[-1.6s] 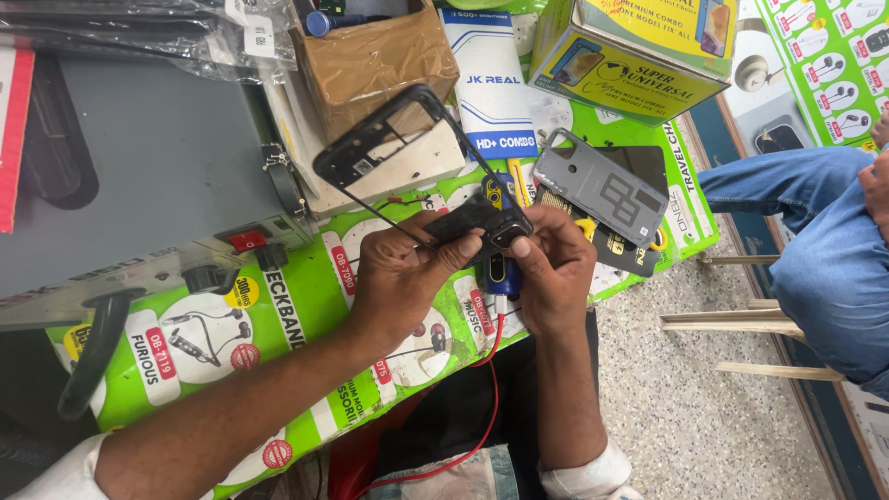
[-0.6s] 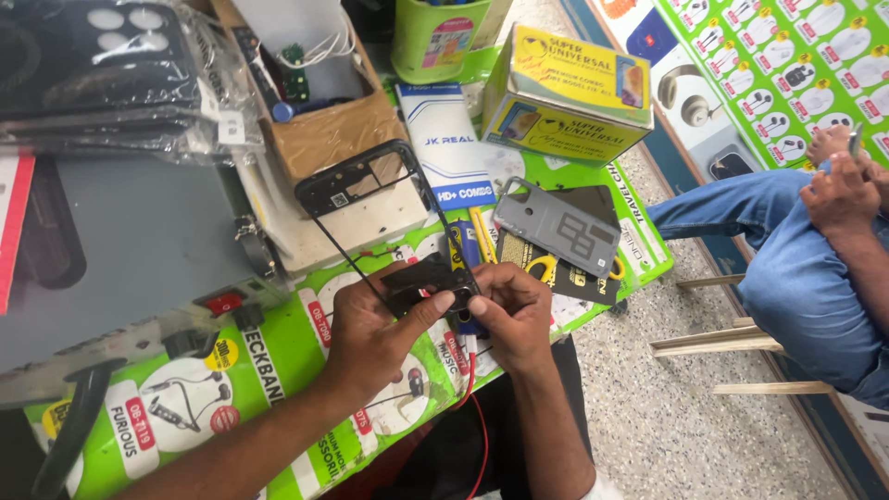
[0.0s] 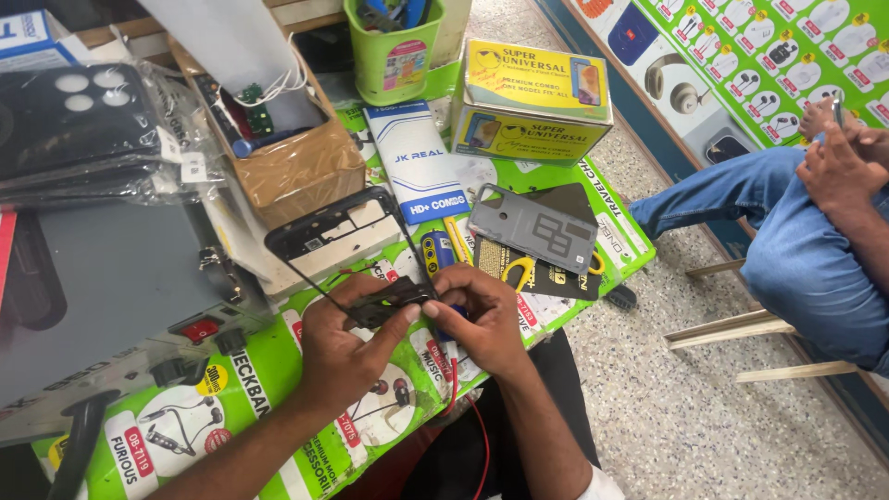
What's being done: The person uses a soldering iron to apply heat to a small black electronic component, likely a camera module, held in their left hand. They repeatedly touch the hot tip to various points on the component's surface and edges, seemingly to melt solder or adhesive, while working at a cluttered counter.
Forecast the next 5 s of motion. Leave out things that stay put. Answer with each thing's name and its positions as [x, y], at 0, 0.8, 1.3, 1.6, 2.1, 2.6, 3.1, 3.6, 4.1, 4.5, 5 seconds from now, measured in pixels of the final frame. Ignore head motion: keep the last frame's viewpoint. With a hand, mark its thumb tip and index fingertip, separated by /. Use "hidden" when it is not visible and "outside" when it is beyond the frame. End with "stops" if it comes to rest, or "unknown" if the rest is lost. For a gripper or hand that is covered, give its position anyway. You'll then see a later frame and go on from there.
black phone mid-frame: [353, 260] [393, 244] [401, 237] [388, 231] [355, 229] [356, 227] [362, 224] [340, 263] [344, 265] [352, 249] [372, 238]
small black camera lens cover: [414, 299] [434, 303] [434, 301] [419, 297] [399, 293] [401, 292] [407, 289] [407, 299] [402, 299] stops
left hand: [412, 314]/[399, 294] [418, 325]/[408, 300] [421, 317]/[415, 287] [410, 316]/[405, 283] [391, 312]/[389, 285] [395, 314]/[396, 287] [394, 311]/[394, 299] [398, 322]/[396, 299] [392, 313]/[386, 298] [397, 320]/[388, 296] [389, 320]/[386, 291]
right hand: [431, 309]/[437, 293] [457, 324]/[460, 288] [455, 318]/[458, 287] [438, 314]/[445, 269] [415, 315]/[414, 279] [415, 315]/[414, 275] [418, 311]/[421, 274] [420, 312]/[425, 276] [417, 312]/[421, 292] [416, 310]/[423, 291] [410, 318]/[419, 297]

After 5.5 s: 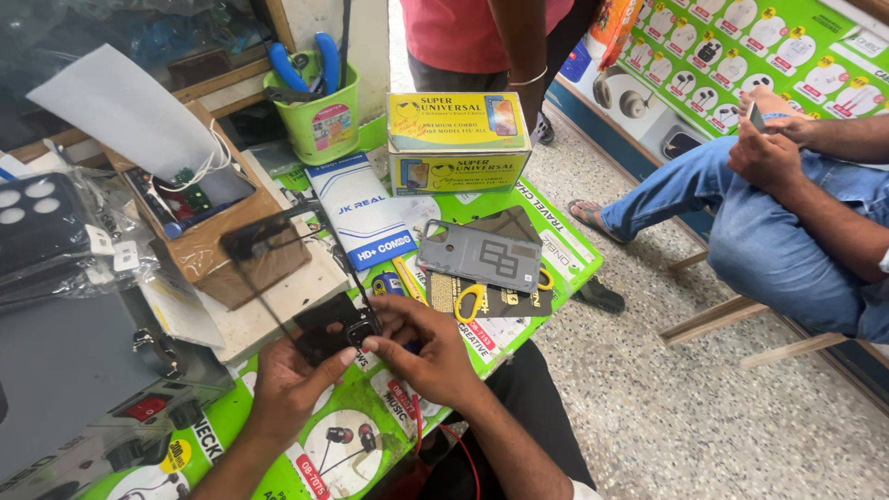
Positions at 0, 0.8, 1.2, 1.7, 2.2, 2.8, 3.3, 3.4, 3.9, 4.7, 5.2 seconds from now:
black phone mid-frame: [304, 283] [297, 311] [305, 320] [309, 305] [301, 303] [323, 275] [328, 270] [326, 272] [325, 272] [319, 285] [368, 247]
small black camera lens cover: [360, 333] [369, 333] [387, 337] [381, 333] [371, 329] [378, 325] [379, 329] [378, 328] [382, 326] [382, 329] [402, 310]
left hand: [348, 358]/[345, 332] [358, 357]/[356, 335] [366, 356]/[366, 344] [368, 349]/[366, 337] [366, 351]/[361, 338] [362, 344]/[354, 320] [366, 342]/[351, 320] [364, 343]/[349, 317] [372, 342]/[364, 325] [372, 345]/[359, 327] [374, 345]/[361, 317]
right hand: [371, 348]/[372, 304] [376, 351]/[377, 326] [387, 350]/[383, 284] [379, 349]/[383, 286] [380, 338]/[384, 297] [388, 344]/[390, 299] [388, 348]/[389, 303] [389, 341]/[389, 303] [398, 334]/[398, 303] [393, 341]/[393, 306] [410, 316]/[413, 298]

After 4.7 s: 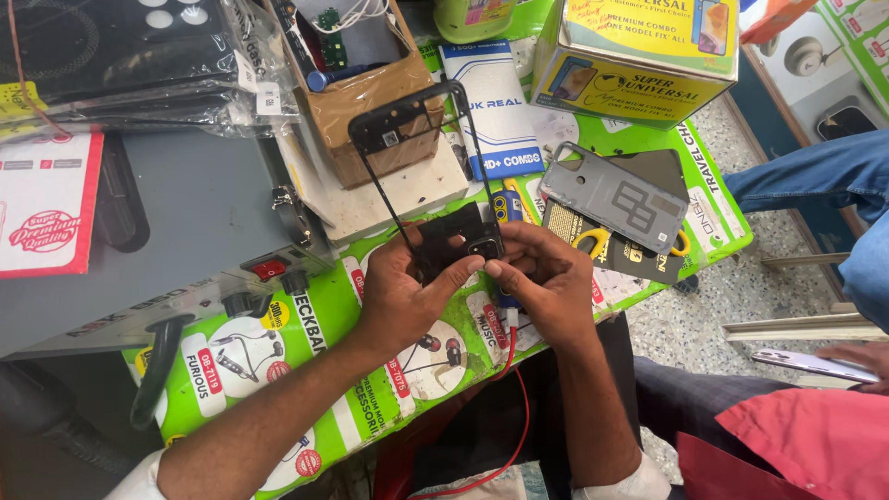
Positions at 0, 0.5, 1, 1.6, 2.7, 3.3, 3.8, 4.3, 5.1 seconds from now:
black phone mid-frame: [428, 183] [493, 153] [519, 163] [473, 181] [480, 189] [462, 153] [477, 159] [485, 140] [433, 146]
small black camera lens cover: [483, 251] [508, 237] [501, 247] [475, 244] [476, 239] [559, 226] stops
blue and yellow corded pen tool: [510, 247] [510, 247] [510, 247] [510, 247] [510, 247] [510, 247] [507, 245] [559, 261] [482, 288]
left hand: [475, 266]/[462, 243] [473, 267]/[465, 232] [471, 273]/[459, 238] [464, 264]/[447, 240] [466, 259]/[454, 241] [436, 225]/[438, 223] [438, 228]/[442, 224] [427, 218]/[435, 201] [428, 233]/[434, 212]
right hand: [491, 267]/[498, 229] [517, 246]/[524, 227] [504, 258]/[514, 248] [482, 265]/[494, 229] [476, 269]/[487, 228] [550, 222]/[600, 179] [482, 257]/[529, 188] [578, 271]/[557, 204] [496, 288]/[495, 245]

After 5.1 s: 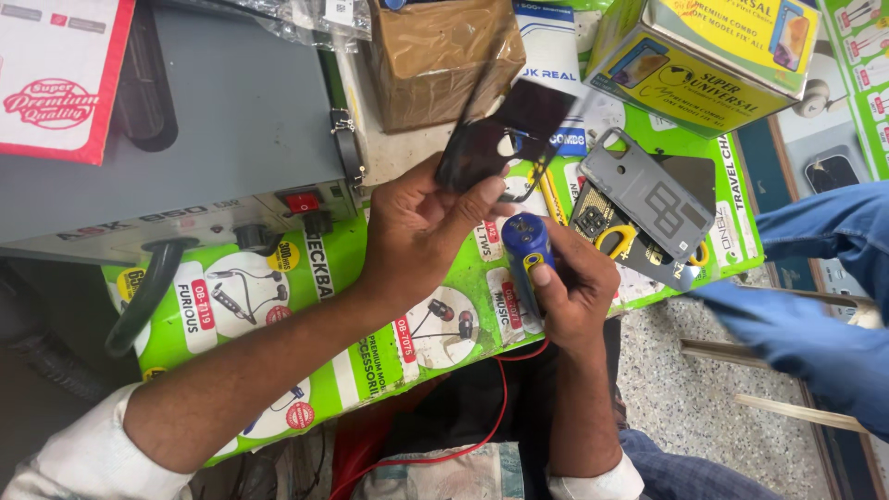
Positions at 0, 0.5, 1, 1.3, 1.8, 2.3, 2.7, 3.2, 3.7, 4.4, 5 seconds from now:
black phone mid-frame: [521, 97] [428, 88] [446, 113] [445, 101] [444, 99] [449, 90] [451, 89] [445, 97] [451, 104] [444, 104] [463, 114]
blue and yellow corded pen tool: [532, 264] [539, 257] [538, 260] [536, 257] [542, 251] [584, 238] [542, 254] [536, 258] [537, 261] [552, 253] [541, 260]
left hand: [491, 193]/[499, 171] [499, 195]/[513, 178] [509, 213]/[518, 194] [509, 207]/[521, 187] [506, 206]/[516, 178] [480, 197]/[498, 187] [496, 198]/[506, 182] [501, 206]/[505, 186] [507, 216]/[515, 203] [504, 217]/[510, 205] [480, 215]/[485, 214]
right hand: [536, 266]/[539, 222] [540, 256]/[548, 213] [533, 254]/[543, 215] [533, 254]/[545, 214] [546, 253]/[554, 212] [605, 221]/[583, 195] [549, 256]/[555, 215] [531, 264]/[540, 221] [536, 265]/[548, 221] [550, 257]/[561, 217] [535, 274]/[550, 228]

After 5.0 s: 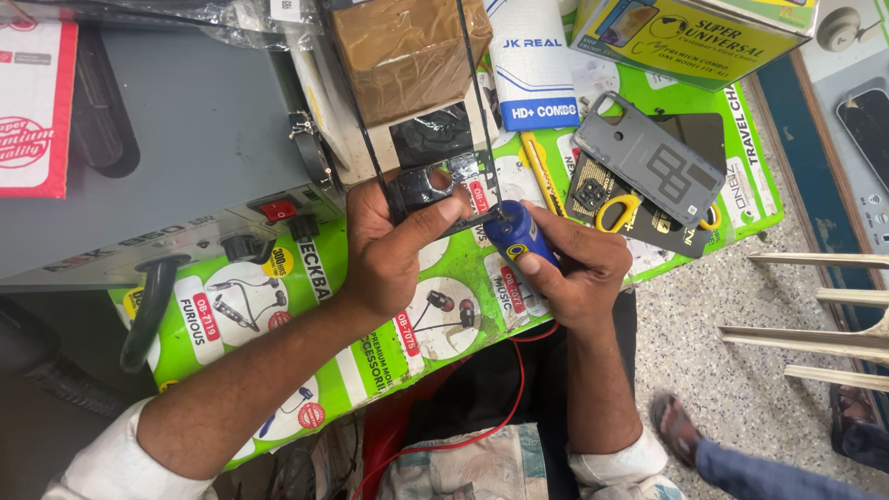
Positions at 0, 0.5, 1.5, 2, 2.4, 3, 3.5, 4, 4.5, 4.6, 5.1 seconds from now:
black phone mid-frame: [420, 97] [409, 103] [420, 115] [416, 119] [419, 118] [417, 120] [429, 120] [435, 114] [462, 116] [464, 116] [461, 123]
blue and yellow corded pen tool: [521, 243] [511, 245] [500, 261] [507, 260] [498, 268] [504, 263] [500, 257] [499, 256] [493, 257] stops
left hand: [451, 203]/[456, 201] [436, 206]/[435, 206] [432, 213]/[438, 213] [422, 214]/[432, 210] [423, 216]/[441, 195] [419, 218]/[441, 195] [424, 216]/[451, 190] [425, 208]/[434, 205] [423, 202]/[432, 197] [429, 202]/[433, 195] [422, 206]/[429, 208]
right hand: [521, 257]/[533, 207] [509, 260]/[523, 210] [499, 280]/[502, 231] [515, 271]/[514, 225] [506, 281]/[501, 234] [516, 273]/[509, 228] [509, 268]/[506, 223] [509, 273]/[509, 224] [494, 277]/[498, 229] stops

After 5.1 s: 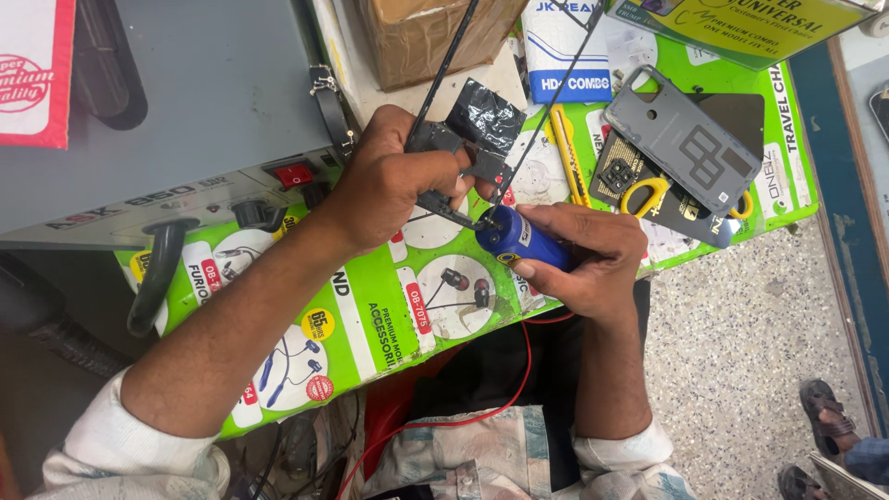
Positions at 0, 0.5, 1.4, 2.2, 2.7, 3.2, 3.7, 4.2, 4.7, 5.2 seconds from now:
black phone mid-frame: [506, 89] [509, 93] [510, 111] [534, 173] [543, 188] [575, 58] [599, 74] [582, 70] stops
blue and yellow corded pen tool: [521, 240] [521, 241] [554, 223] [613, 203] [641, 209] [582, 223] [542, 233] [543, 232] stops
left hand: [454, 178]/[460, 181] [455, 178]/[464, 168] [449, 186]/[462, 185] [475, 244]/[487, 227] [479, 261]/[491, 249] [498, 130]/[505, 144] [514, 155]/[518, 152] [515, 153]/[511, 165] stops
right hand: [519, 259]/[528, 209] [519, 260]/[528, 210] [564, 225]/[573, 178] [603, 190]/[674, 131] [615, 187]/[702, 146] [611, 212]/[636, 159] [546, 239]/[585, 205] [548, 236]/[590, 198] [549, 236]/[596, 196] [553, 230]/[600, 198]

